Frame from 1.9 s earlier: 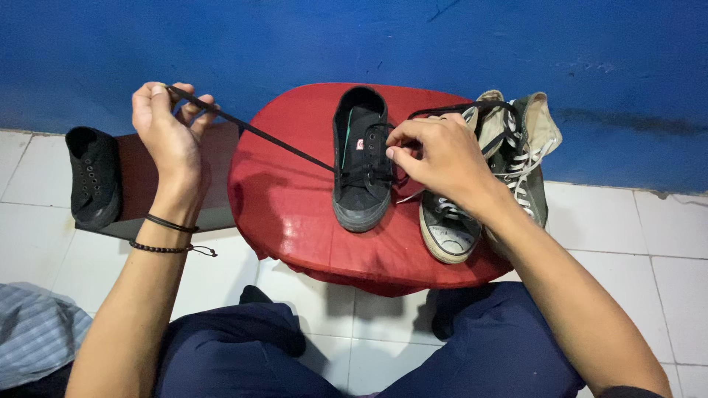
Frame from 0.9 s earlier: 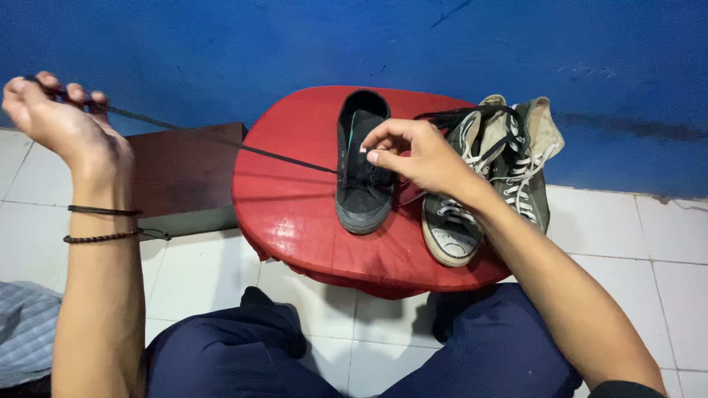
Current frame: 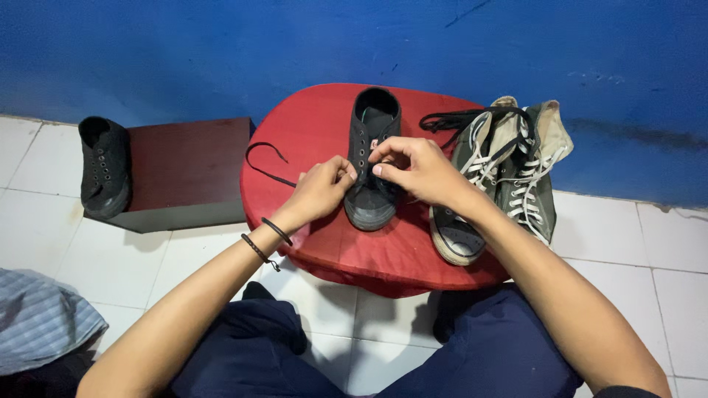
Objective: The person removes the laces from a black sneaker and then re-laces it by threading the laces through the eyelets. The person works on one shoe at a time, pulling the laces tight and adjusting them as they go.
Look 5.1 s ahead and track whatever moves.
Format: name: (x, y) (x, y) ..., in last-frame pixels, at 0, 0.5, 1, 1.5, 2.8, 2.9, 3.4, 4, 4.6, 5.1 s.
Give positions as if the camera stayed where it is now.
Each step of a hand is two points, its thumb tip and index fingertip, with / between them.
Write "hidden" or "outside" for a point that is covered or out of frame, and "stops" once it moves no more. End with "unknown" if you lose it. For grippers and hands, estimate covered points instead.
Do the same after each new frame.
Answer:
black shoelace: (352, 177) (338, 162) (331, 161) (344, 171) (348, 173) (348, 173) (336, 167) (355, 133) (326, 88) (327, 119)
left hand: (351, 175)/(348, 177) (302, 143)/(306, 148) (252, 124)/(259, 130) (312, 158)/(313, 136) (325, 173)/(322, 176) (319, 170)/(316, 176) (288, 142)/(275, 161) (341, 138)/(333, 162) (131, 55)/(168, 98) (125, 38)/(173, 76)
right hand: (376, 171)/(376, 163) (379, 167)/(378, 160) (389, 166)/(387, 157) (390, 180)/(397, 174) (410, 170)/(410, 165) (409, 174)/(409, 168) (406, 176)/(408, 167) (367, 140)/(367, 146) (413, 114)/(406, 127) (391, 154)/(395, 160)

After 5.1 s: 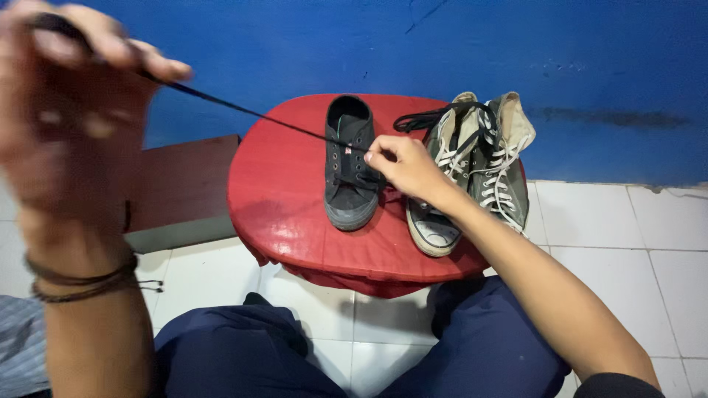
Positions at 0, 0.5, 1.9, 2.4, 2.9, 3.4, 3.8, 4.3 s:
black shoelace: (297, 128) (340, 198) (344, 196) (343, 197) (347, 193) (365, 190) stops
left hand: (84, 69)/(135, 99) (346, 165)/(346, 176) (337, 160)/(339, 159) (338, 159)/(337, 157) (334, 165)/(333, 163) (356, 170)/(354, 167) (358, 174)/(358, 170) (360, 177)/(360, 171)
right hand: (368, 157)/(374, 163) (353, 179)/(344, 167) (369, 165)/(370, 161) (350, 171)/(372, 167) (363, 168)/(376, 170) (374, 170)/(383, 176) stops

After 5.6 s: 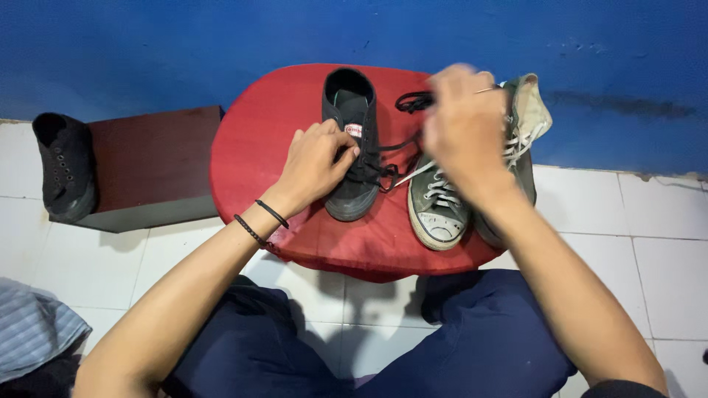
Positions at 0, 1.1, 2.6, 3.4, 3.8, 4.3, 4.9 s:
black shoelace: (385, 157) (380, 152) (375, 158) (381, 149) (380, 149) (364, 161) (355, 162)
left hand: (356, 152)/(352, 152) (344, 145)/(352, 152) (349, 158)/(342, 157) (343, 136)/(350, 134) (342, 153)/(347, 150) (346, 157)/(344, 152) (339, 148)/(334, 138)
right hand: (434, 116)/(436, 89) (420, 121)/(429, 121) (391, 139)/(396, 138) (416, 120)/(423, 122) (425, 121)/(435, 122) (379, 155)/(380, 134) (363, 159)/(366, 152)

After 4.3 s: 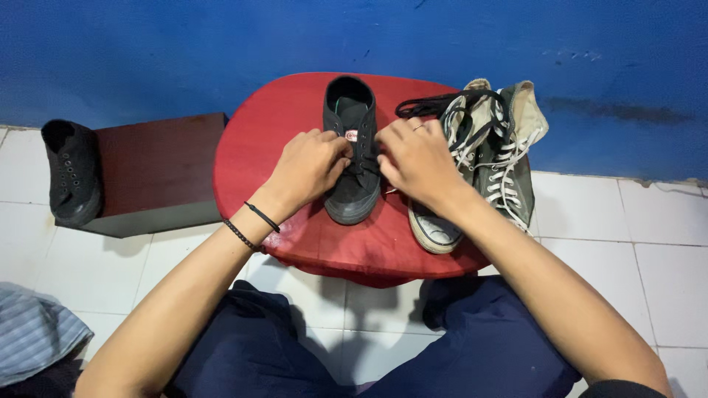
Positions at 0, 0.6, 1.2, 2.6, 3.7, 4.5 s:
left hand: (347, 161)/(345, 157) (340, 153)/(336, 143) (343, 157)/(337, 157) (351, 165)/(345, 158) (329, 156)/(333, 154) (351, 168)/(348, 161)
right hand: (380, 160)/(381, 139) (364, 164)/(368, 157) (371, 155)/(376, 156) (378, 152)/(379, 155) (370, 164)/(376, 154) (377, 164)/(375, 155)

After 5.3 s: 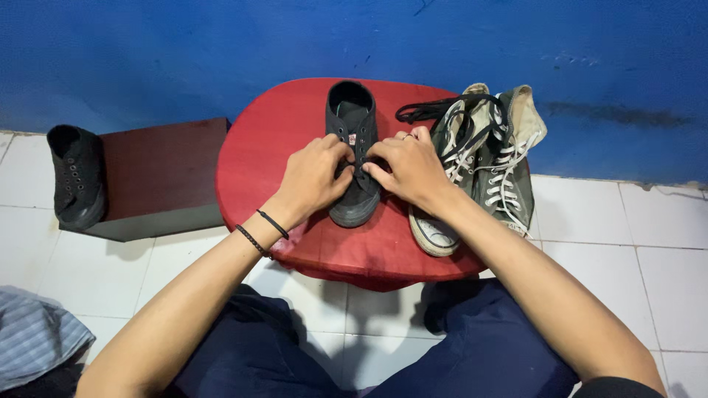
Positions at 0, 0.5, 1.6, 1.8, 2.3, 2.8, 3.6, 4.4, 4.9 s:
black shoelace: (363, 175) (364, 172) (365, 175) (365, 174) (381, 163) (398, 146) (403, 142) (395, 129) (322, 141)
left hand: (351, 169)/(348, 161) (351, 171)/(355, 160) (353, 164)/(351, 161) (351, 168)/(349, 162) (351, 166)/(351, 161) (366, 174)/(371, 162) (384, 187)/(381, 181) (360, 139)/(358, 125) (243, 77)/(235, 67)
right hand: (367, 169)/(372, 160) (381, 166)/(372, 161) (370, 166)/(381, 170) (373, 165)/(384, 168) (395, 152)/(412, 152) (431, 105)/(437, 109) (455, 95)/(460, 88) (455, 105)/(459, 96) (439, 119)/(442, 108)

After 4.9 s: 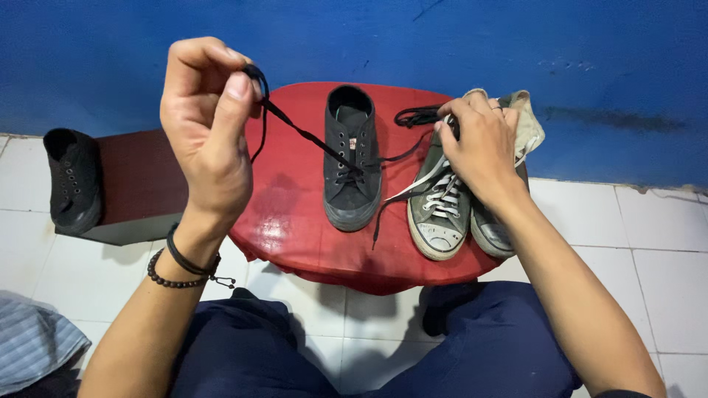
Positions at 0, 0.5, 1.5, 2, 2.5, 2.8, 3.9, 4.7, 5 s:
black shoelace: (321, 144) (337, 173) (343, 171) (358, 177) (366, 142) (365, 133) (386, 185) (374, 183) (366, 181)
left hand: (242, 80)/(235, 71) (300, 106)/(297, 103) (325, 126)/(327, 122) (361, 148)/(362, 140) (347, 133)/(347, 127) (322, 118)/(325, 115) (350, 150)/(339, 153) (350, 155)/(332, 145) (334, 154)/(324, 153)
right hand: (437, 123)/(441, 112) (457, 318)/(463, 306) (444, 332)/(452, 309) (378, 200)/(390, 147) (391, 157)/(387, 152) (426, 135)/(414, 133) (484, 93)/(457, 81) (382, 146)/(379, 149) (356, 159)/(358, 158)

